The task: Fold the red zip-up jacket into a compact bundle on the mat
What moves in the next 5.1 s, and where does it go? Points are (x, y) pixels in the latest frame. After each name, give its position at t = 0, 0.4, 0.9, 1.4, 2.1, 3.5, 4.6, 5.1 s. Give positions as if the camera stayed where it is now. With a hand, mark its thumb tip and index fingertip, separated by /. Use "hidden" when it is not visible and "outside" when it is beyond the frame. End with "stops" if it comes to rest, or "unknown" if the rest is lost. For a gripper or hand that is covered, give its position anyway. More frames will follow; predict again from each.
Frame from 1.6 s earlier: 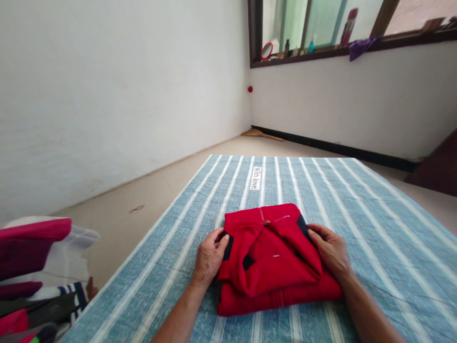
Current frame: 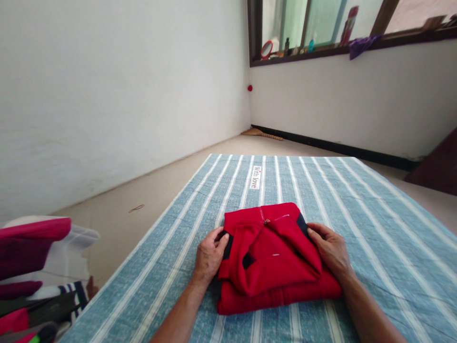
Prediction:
left hand: (227, 235)/(226, 228) (227, 235)/(226, 228) (227, 235)/(225, 229) (227, 235)/(226, 229) (227, 235)/(225, 229) (227, 235)/(225, 229) (226, 234)/(224, 228) (228, 213)/(228, 208)

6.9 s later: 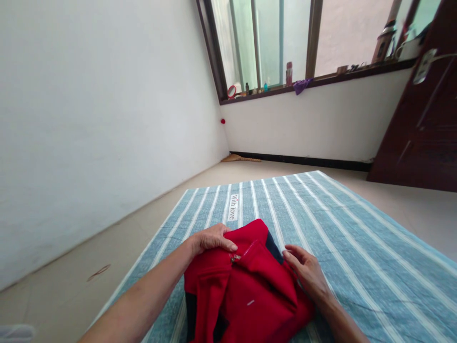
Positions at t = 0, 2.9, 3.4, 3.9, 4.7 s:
red zip-up jacket: (244, 291) (257, 323) (261, 331) (261, 323) (256, 315)
left hand: (235, 252)/(237, 248) outside unknown
right hand: (284, 252)/(283, 248) (280, 240)/(277, 239) (292, 278)/(288, 277) (292, 277)/(288, 273) (293, 277)/(289, 271)

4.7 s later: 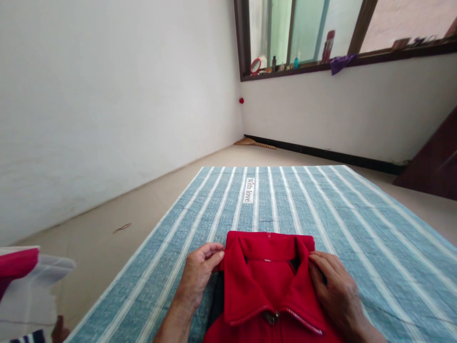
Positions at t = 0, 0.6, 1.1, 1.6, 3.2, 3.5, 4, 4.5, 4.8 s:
red zip-up jacket: (270, 293) (268, 289) (267, 280) (267, 276) (271, 285) stops
left hand: (226, 253)/(225, 248) (226, 249)/(224, 245) (230, 246)/(228, 238) (228, 240)/(229, 235) (225, 239)/(224, 235) (224, 251)/(223, 248) (226, 257)/(226, 250) stops
right hand: (311, 266)/(307, 260) (311, 265)/(305, 259) (290, 235)/(288, 234) (287, 235)/(287, 247) (352, 213)/(356, 210) (316, 229)/(322, 240) (313, 253)/(323, 257) (315, 254)/(322, 251) (314, 253)/(317, 249)

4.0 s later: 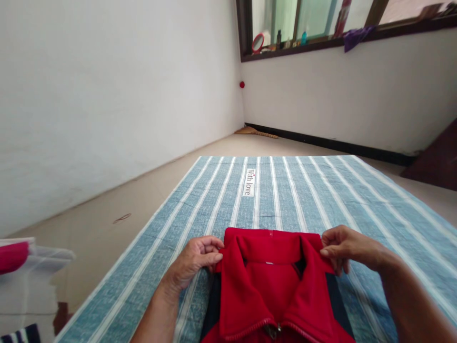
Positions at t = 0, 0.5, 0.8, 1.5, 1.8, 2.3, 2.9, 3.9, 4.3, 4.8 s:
left hand: (222, 258)/(222, 249) (223, 258)/(222, 249) (223, 258)/(222, 249) (223, 261)/(225, 248) (223, 261)/(225, 248) (224, 259)/(226, 248) (226, 256)/(227, 244) (223, 253)/(223, 238) stops
right hand: (320, 255)/(330, 258) (322, 256)/(329, 252) (321, 255)/(324, 250) (323, 259)/(316, 252) (321, 259)/(314, 251) stops

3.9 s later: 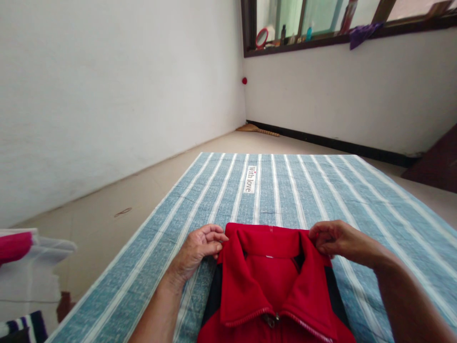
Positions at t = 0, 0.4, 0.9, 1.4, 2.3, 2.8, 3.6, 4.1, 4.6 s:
left hand: (224, 247)/(223, 233) (223, 247)/(223, 232) (224, 247)/(222, 233) (222, 247)/(219, 236) (223, 252)/(223, 253) stops
right hand: (322, 253)/(312, 247) (320, 253)/(311, 247) (320, 253)/(311, 247) (320, 253)/(312, 248) (319, 252)/(311, 247) (320, 253)/(311, 248) (319, 253)/(310, 247) (318, 256)/(330, 271) (320, 266)/(323, 272)

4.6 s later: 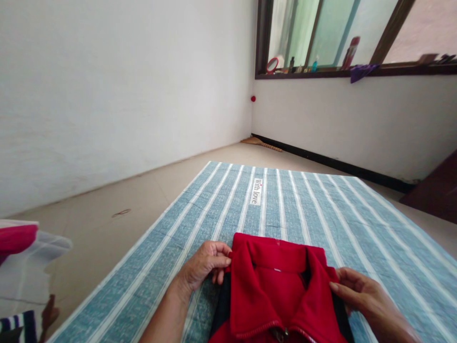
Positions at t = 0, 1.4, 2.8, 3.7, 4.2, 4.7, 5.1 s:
right hand: (328, 282)/(329, 290) (326, 275)/(314, 276) (322, 269)/(316, 271) (320, 267)/(326, 280) (320, 267)/(323, 287) (321, 267)/(329, 293) (320, 266)/(329, 291)

